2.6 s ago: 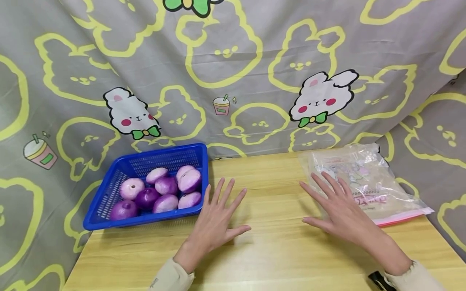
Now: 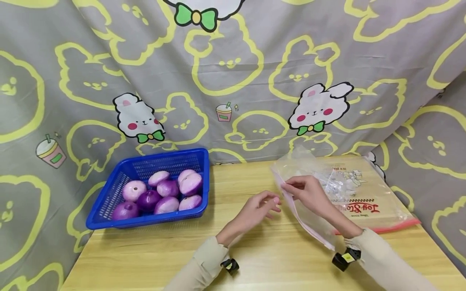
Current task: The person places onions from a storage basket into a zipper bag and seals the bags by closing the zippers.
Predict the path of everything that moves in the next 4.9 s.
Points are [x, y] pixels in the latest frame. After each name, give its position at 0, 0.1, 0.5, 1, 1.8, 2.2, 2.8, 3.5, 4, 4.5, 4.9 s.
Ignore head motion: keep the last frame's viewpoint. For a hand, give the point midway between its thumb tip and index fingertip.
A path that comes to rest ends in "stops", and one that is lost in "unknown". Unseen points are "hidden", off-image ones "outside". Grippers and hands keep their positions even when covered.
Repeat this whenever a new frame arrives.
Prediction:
clear zipper bag with pale pink seal: [309, 190] [303, 187] [291, 180] [283, 176] [267, 166] [273, 162] [269, 169] [271, 168] stops
left hand: [281, 200] [280, 197] [273, 192] [259, 179] [246, 172] [244, 172] [250, 173] [246, 176] [252, 173] [255, 178] [258, 180]
right hand: [282, 187] [277, 185] [269, 181] [277, 183] [281, 172] [293, 159] [272, 171] [280, 160] [278, 160] [277, 165] [278, 165]

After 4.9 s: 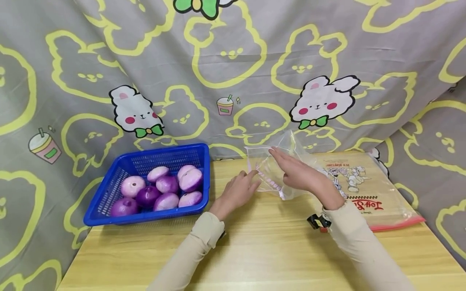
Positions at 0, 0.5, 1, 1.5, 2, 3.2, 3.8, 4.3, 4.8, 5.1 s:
purple onion half: [191, 179] [191, 179] [191, 179] [191, 179] [191, 179] [193, 175] [195, 170] [197, 166] [207, 162] [221, 162]
left hand: [260, 177] [254, 194] [252, 195] [253, 187] [224, 177] [194, 178] [195, 172] [197, 168] [207, 165] [223, 166]

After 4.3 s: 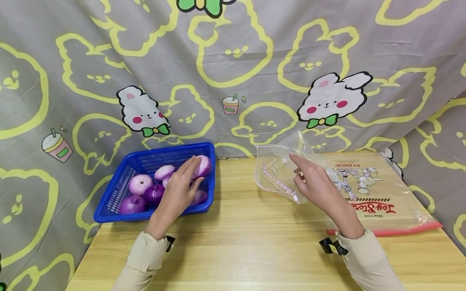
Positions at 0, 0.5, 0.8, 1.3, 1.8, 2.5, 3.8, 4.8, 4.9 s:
purple onion half: [202, 167] [211, 162] [225, 162] [255, 168] [266, 171] [263, 171] [290, 158] [287, 161] [287, 161]
left hand: [201, 169] [211, 166] [227, 167] [256, 171] [269, 174] [264, 171] [262, 181] [262, 185] [261, 185]
right hand: [295, 165] [296, 164] [296, 165] [295, 166] [294, 166] [295, 164] [310, 152] [300, 157] [300, 157]

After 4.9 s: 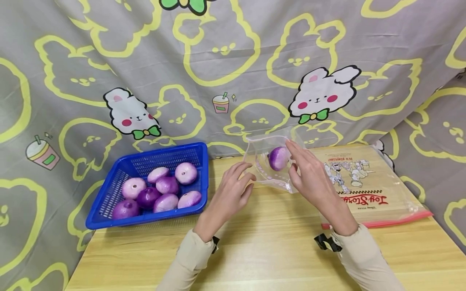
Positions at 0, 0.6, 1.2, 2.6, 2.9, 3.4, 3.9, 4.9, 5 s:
purple onion half: [189, 200] [189, 200] hidden [193, 198] [193, 198] [193, 196] [193, 187] [193, 176] [194, 174]
left hand: [254, 184] [238, 181] [216, 179] [197, 192] [198, 197] [198, 196] [197, 185] [199, 176] [200, 175]

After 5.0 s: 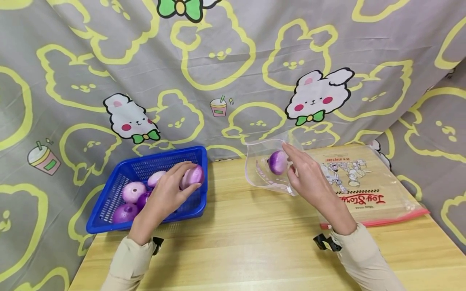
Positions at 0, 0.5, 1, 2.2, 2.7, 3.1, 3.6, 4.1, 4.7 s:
purple onion half: [192, 176] [206, 172] [231, 168] [279, 180] [278, 177] [282, 176] [285, 168] [282, 173] [280, 175]
left hand: [198, 177] [210, 174] [235, 170] [270, 173] [257, 185] [261, 183] [258, 187] [257, 187] [250, 192]
right hand: [289, 156] [289, 156] [290, 156] [288, 157] [288, 157] [293, 156] [303, 145] [293, 149] [285, 154]

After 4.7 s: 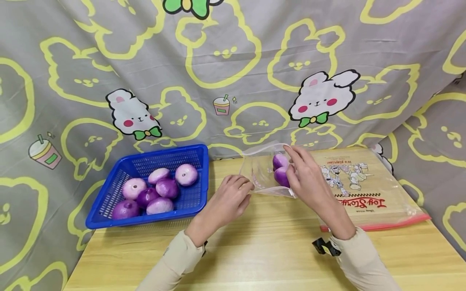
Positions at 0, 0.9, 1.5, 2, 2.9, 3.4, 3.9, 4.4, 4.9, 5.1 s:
left hand: [252, 193] [240, 196] [211, 187] [192, 176] [190, 177] [191, 183] [191, 177] [191, 175] stops
right hand: [288, 156] [277, 162] stops

